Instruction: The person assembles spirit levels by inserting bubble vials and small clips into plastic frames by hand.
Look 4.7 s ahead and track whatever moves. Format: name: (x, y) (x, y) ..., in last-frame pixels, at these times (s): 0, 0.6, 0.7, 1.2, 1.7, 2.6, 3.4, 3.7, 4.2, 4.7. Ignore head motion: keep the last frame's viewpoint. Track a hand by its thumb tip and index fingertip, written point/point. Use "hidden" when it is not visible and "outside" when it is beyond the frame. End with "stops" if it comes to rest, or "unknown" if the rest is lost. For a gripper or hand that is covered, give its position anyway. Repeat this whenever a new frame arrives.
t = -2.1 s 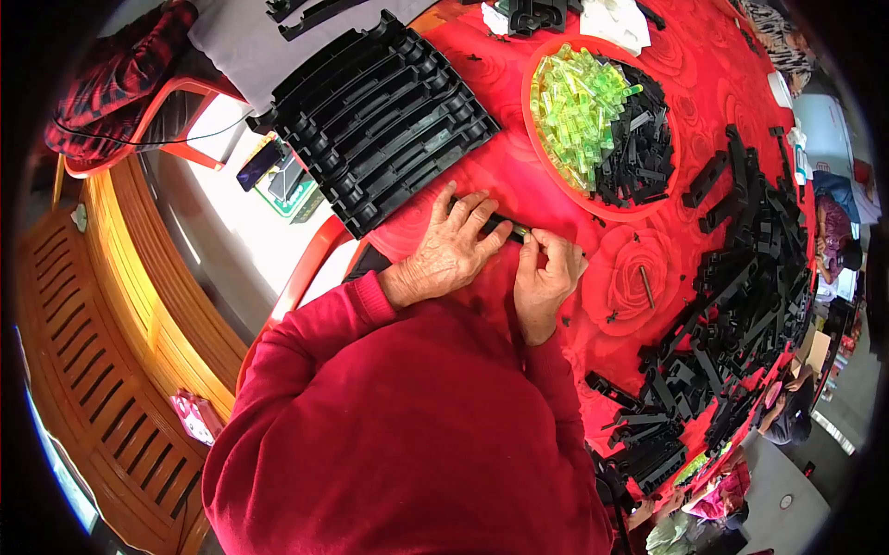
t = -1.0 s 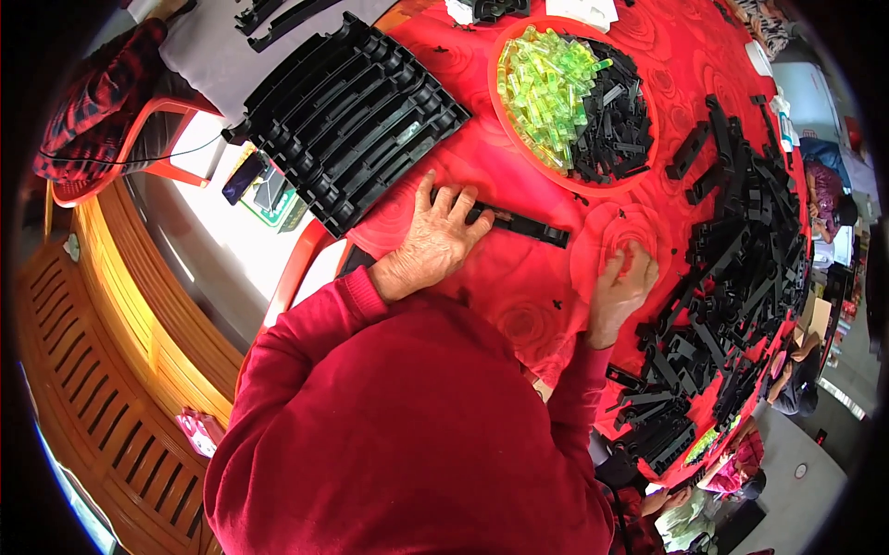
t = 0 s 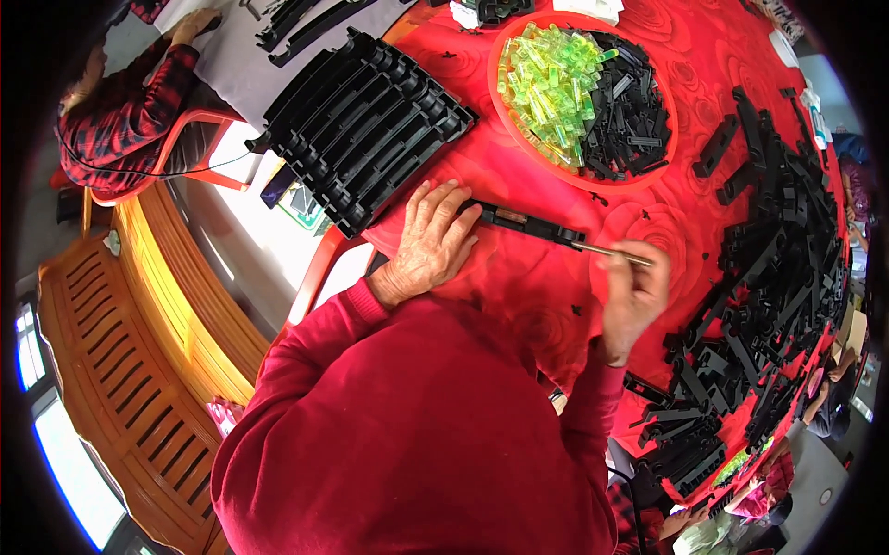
black plastic spirit level frame: (514, 221) (509, 219) (509, 218) (514, 218) (512, 218) (500, 239) (493, 240) (490, 240) (489, 245) (503, 239)
thin metal rod tool: (613, 253) (526, 220) (525, 222) (535, 220) (518, 219) (558, 249) (479, 240) (505, 244) (549, 252) (591, 260)
green bubble vial: (511, 216) hidden hidden hidden hidden (499, 235) stops
left hand: (471, 239)/(477, 210) (484, 241)/(487, 211) (485, 242)/(489, 211) (486, 238)/(492, 211) (489, 239)/(493, 212) (461, 260)/(463, 229) (471, 259)/(469, 229) (474, 261)/(470, 230) (473, 263)/(473, 233) (471, 266)/(461, 238)
right hand: (613, 254)/(627, 247) (530, 223)/(535, 214) (529, 223)/(534, 213) (543, 218)/(551, 215) (523, 218)/(530, 213) (583, 244)/(576, 238) (576, 214)/(545, 253) (563, 203)/(538, 243) (535, 211)/(518, 248) (661, 230)/(625, 255)

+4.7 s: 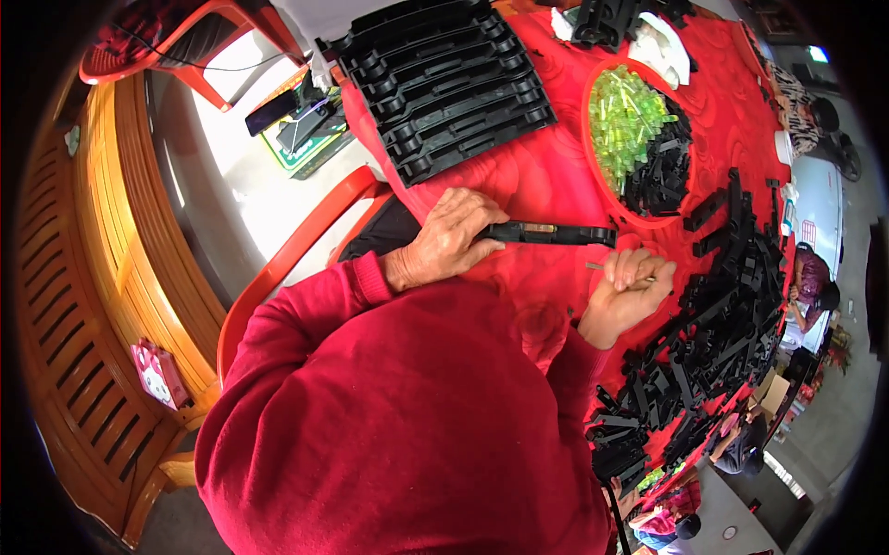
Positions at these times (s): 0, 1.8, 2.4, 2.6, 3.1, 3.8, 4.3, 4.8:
black plastic spirit level frame: (538, 233) (553, 228) (548, 232) (553, 229) (566, 243) (557, 256) (591, 225) (598, 214)
thin metal rod tool: (617, 272) (518, 224) (519, 227) (523, 222) hidden hidden hidden hidden
green bubble vial: (539, 229) hidden hidden hidden (565, 244) (554, 252) (594, 222) (598, 213)
left hand: (496, 249)/(500, 221) (525, 233)/(530, 230) (523, 236)/(527, 238) (526, 232)/(526, 230) (512, 245)/(527, 217) (522, 245)/(519, 217) (539, 244)/(557, 202) (561, 248)/(573, 202)
right hand: (671, 264)/(639, 275) (524, 223)/(562, 214) (518, 229)/(558, 214) (534, 226)/(561, 214) (561, 246)/(567, 213) (548, 254)/(566, 233) (582, 222)/(572, 223) (545, 221)/(547, 212)

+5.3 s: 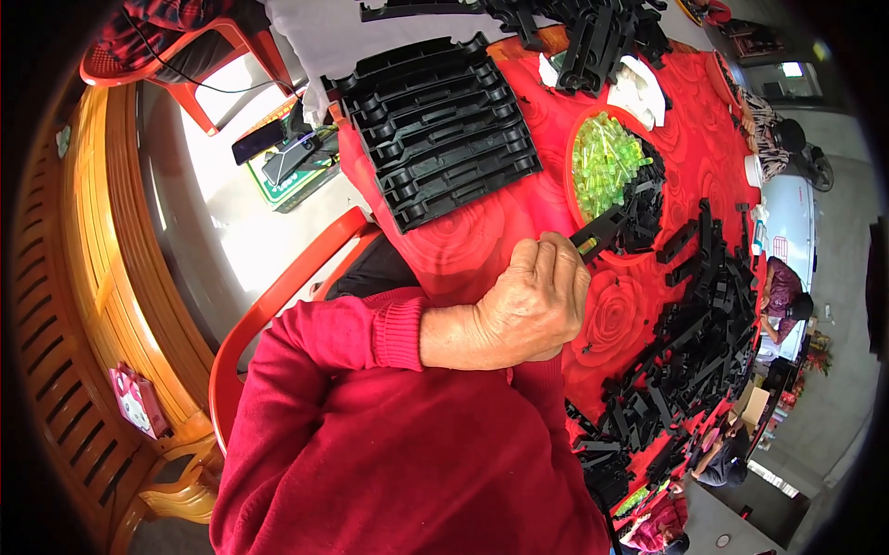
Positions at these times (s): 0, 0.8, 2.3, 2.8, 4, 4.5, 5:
black plastic spirit level frame: (586, 243) (581, 237) (512, 266) (510, 266) (512, 261) stops
thin metal rod tool: hidden hidden (529, 263) hidden (588, 305) hidden hidden
green bubble vial: (586, 246) hidden (512, 261) hidden (512, 259) stops
left hand: (552, 283)/(565, 246) (564, 261)/(547, 240) (488, 273)/(500, 246) (487, 276)/(500, 248) (489, 270)/(496, 245) (495, 278)/(522, 241) (485, 273)/(503, 251)
right hand: (528, 263)/(539, 239) (595, 236)/(596, 224) (567, 253)/(562, 237) (562, 256)/(558, 238) (621, 292)/(620, 276) (639, 313)/(647, 309) (619, 232)/(631, 221)

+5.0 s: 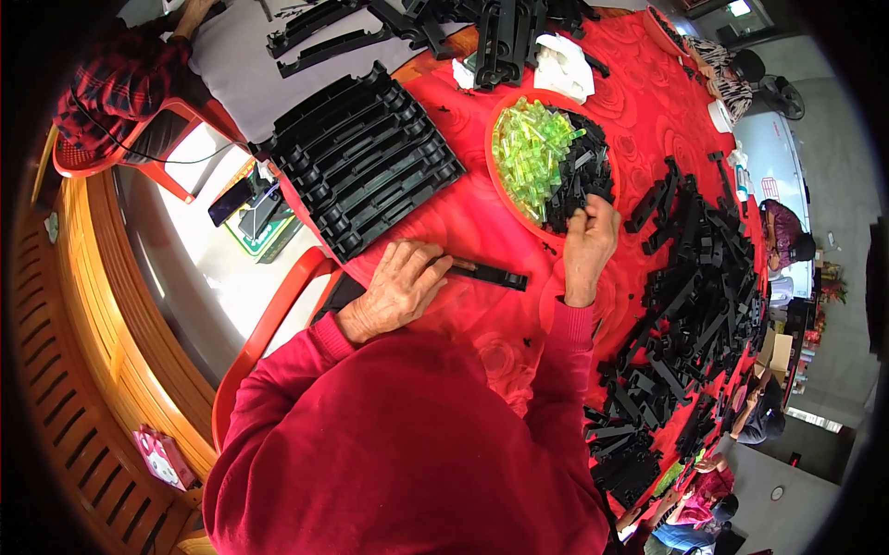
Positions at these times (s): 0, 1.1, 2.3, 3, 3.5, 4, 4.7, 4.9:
small black plastic clip: hidden (471, 308) (466, 265) (468, 266) (467, 265) (473, 266) stops
left hand: (439, 283)/(449, 259) (458, 297)/(454, 312) (420, 286)/(431, 259) (435, 287)/(448, 264) (432, 284)/(452, 263) (445, 286)/(464, 265) (437, 281)/(460, 268) (438, 281)/(461, 266)
right hand: (574, 212)/(583, 198) (472, 315)/(489, 303) (482, 265)/(483, 270) (481, 264)/(485, 274) (483, 264)/(485, 272) (483, 268)/(490, 272) stops

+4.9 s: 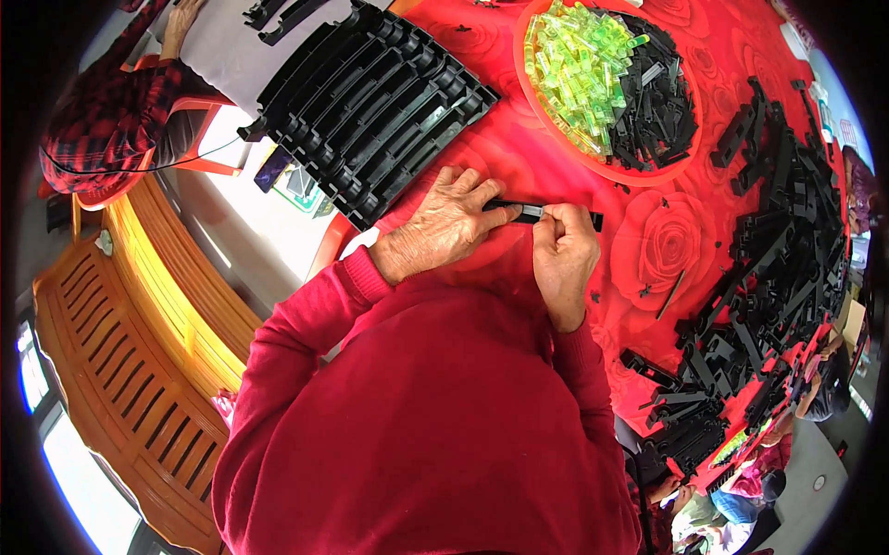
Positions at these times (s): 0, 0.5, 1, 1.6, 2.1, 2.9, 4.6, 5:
black plastic spirit level frame: (528, 212) (540, 211) (541, 207) (541, 209) (544, 211) (528, 204) (302, 69) (304, 63)
black plastic spirit level frame: hidden hidden hidden hidden hidden hidden (703, 373) (692, 329)
left hand: (489, 230)/(514, 210) (494, 225)/(516, 206) (509, 225)/(524, 210) (508, 222)/(531, 206) (512, 224)/(529, 209) (504, 219)/(504, 209) (303, 87)/(293, 81) (314, 97)/(291, 76)
right hand: (543, 219)/(549, 216) (583, 211)/(596, 189) (554, 207)/(568, 198) (553, 207)/(570, 197) (554, 207)/(574, 199) (581, 230)/(581, 223) (711, 272)/(723, 273) (715, 294)/(721, 298)

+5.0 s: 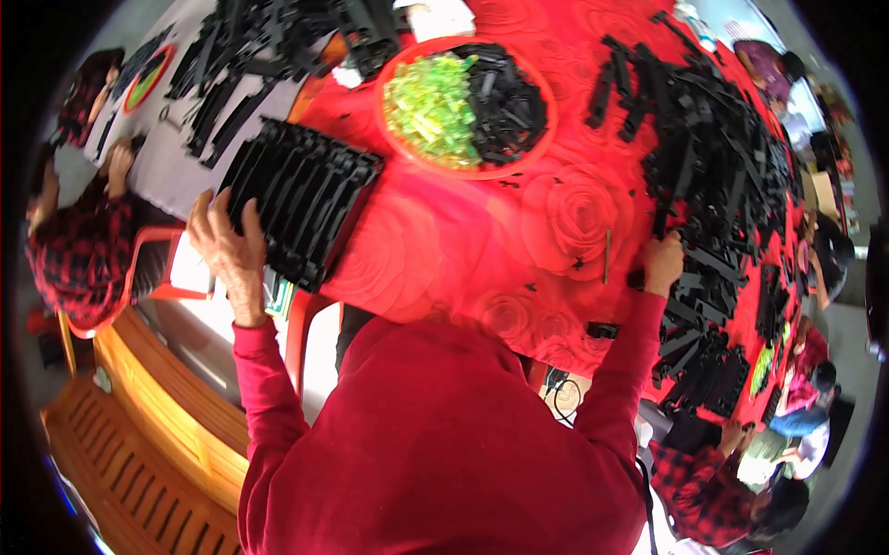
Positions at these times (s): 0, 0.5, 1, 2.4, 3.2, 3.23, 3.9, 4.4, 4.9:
black plastic spirit level frame: (653, 280) (481, 229) (443, 233) (443, 232) (441, 233) (441, 234) (433, 239) (441, 240) (446, 240)
green bubble vial: hidden hidden hidden hidden (504, 140) (504, 143) (454, 233) stops
left hand: (247, 202)/(227, 189) (406, 276)/(403, 258) (417, 252)/(412, 222) (420, 253)/(418, 222) (421, 253)/(419, 221) (422, 253)/(420, 221) (421, 262)/(411, 225) (427, 267)/(429, 239) (435, 262)/(436, 245)
right hand: (658, 238)/(667, 239) (510, 233)/(508, 224) (485, 209)/(489, 198) (474, 119)/(478, 109) (522, 144)/(519, 136) (524, 146)/(521, 137) (470, 232)/(470, 226) (464, 240)/(463, 234) (473, 250)/(466, 229)

